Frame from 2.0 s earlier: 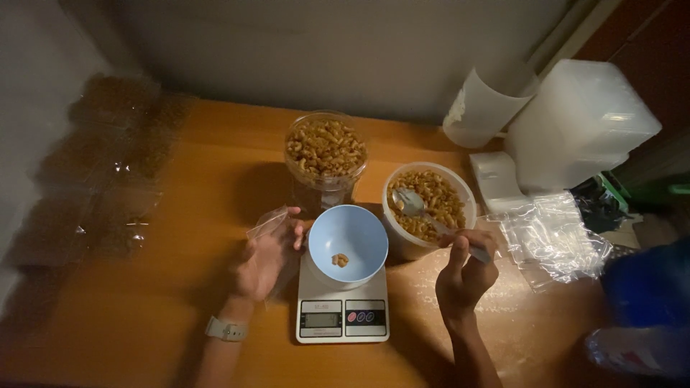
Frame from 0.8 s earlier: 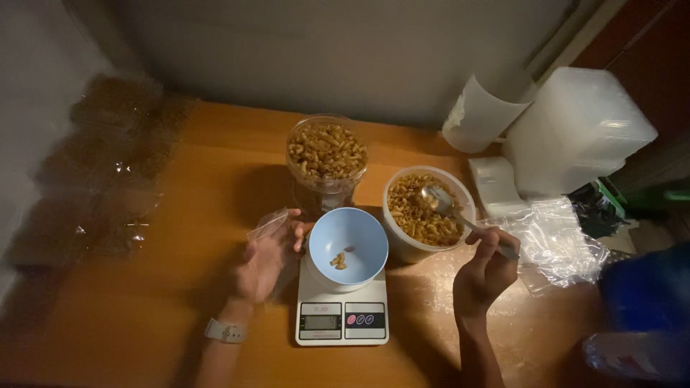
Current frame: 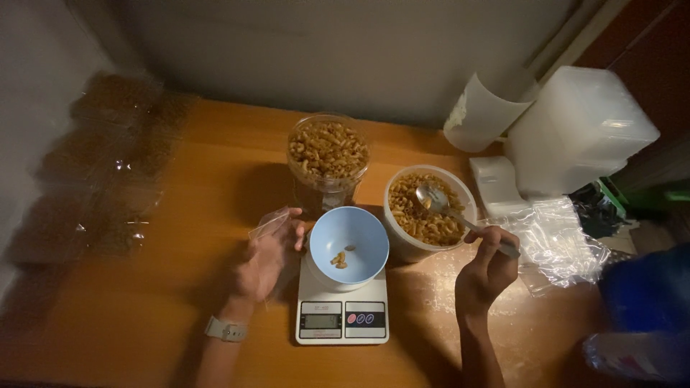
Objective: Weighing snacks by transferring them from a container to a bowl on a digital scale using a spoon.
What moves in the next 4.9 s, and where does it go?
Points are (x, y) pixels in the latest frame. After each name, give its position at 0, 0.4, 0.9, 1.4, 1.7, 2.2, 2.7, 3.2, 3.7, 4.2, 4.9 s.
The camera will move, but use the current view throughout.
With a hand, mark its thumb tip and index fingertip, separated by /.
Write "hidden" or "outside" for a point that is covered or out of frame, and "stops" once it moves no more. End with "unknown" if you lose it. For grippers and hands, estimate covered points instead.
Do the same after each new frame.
metal spoon: (461, 220) (436, 230) (437, 229) (446, 222) (447, 223) (436, 226) (435, 231) (439, 224) (457, 223) (455, 221) (469, 238)
right hand: (496, 231)/(481, 236) (475, 248)/(462, 250) (470, 236)/(456, 243) (480, 235)/(471, 238) (479, 237)/(471, 239) (466, 243)/(455, 246) (469, 238)/(450, 249) (474, 245)/(463, 244) (488, 238)/(474, 235) (486, 239)/(476, 241) (504, 237)/(482, 243)

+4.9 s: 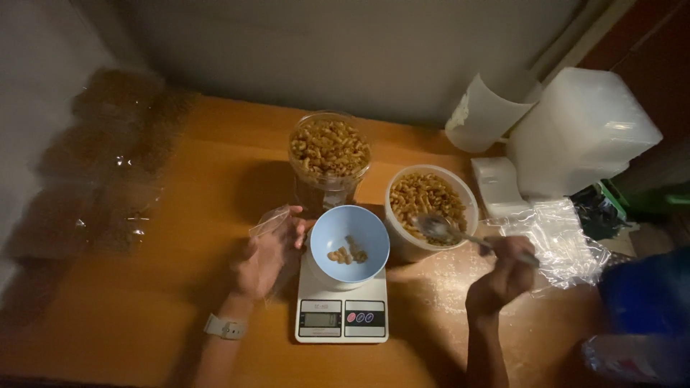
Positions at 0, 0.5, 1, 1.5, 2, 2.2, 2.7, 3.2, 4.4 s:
metal spoon: (470, 238) (487, 224) (451, 226) (445, 226) (449, 224) (445, 224) (450, 225) (454, 223) (448, 221)
right hand: (505, 238)/(483, 244) (518, 244)/(493, 251) (471, 236)/(467, 239) (475, 234)/(465, 239) (479, 233)/(473, 235) (478, 238)/(471, 239) (479, 233)/(474, 233) stops

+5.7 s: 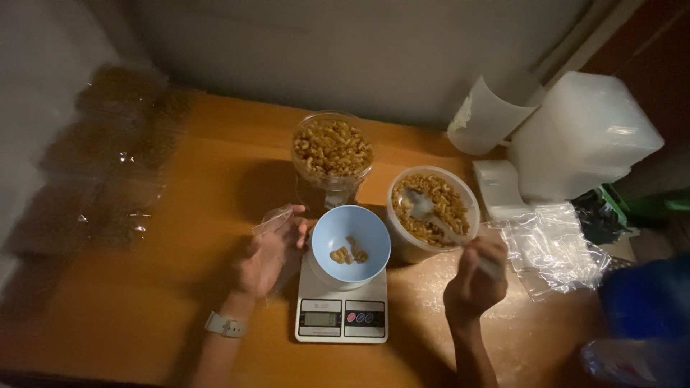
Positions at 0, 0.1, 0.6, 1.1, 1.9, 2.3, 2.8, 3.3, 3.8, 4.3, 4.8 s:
metal spoon: (444, 227) (429, 237) (463, 226) (458, 229) (447, 226) (455, 224) (457, 228) (454, 228) (449, 238) (437, 231) (437, 232)
right hand: (470, 251)/(465, 251) (464, 257)/(462, 254) (491, 242)/(471, 242) (492, 239)/(481, 238) (470, 240)/(467, 237) (483, 240)/(479, 237) (484, 243)/(475, 240) (485, 240)/(482, 239) (482, 249)/(480, 249) (464, 247)/(465, 247) (453, 249)/(460, 247)

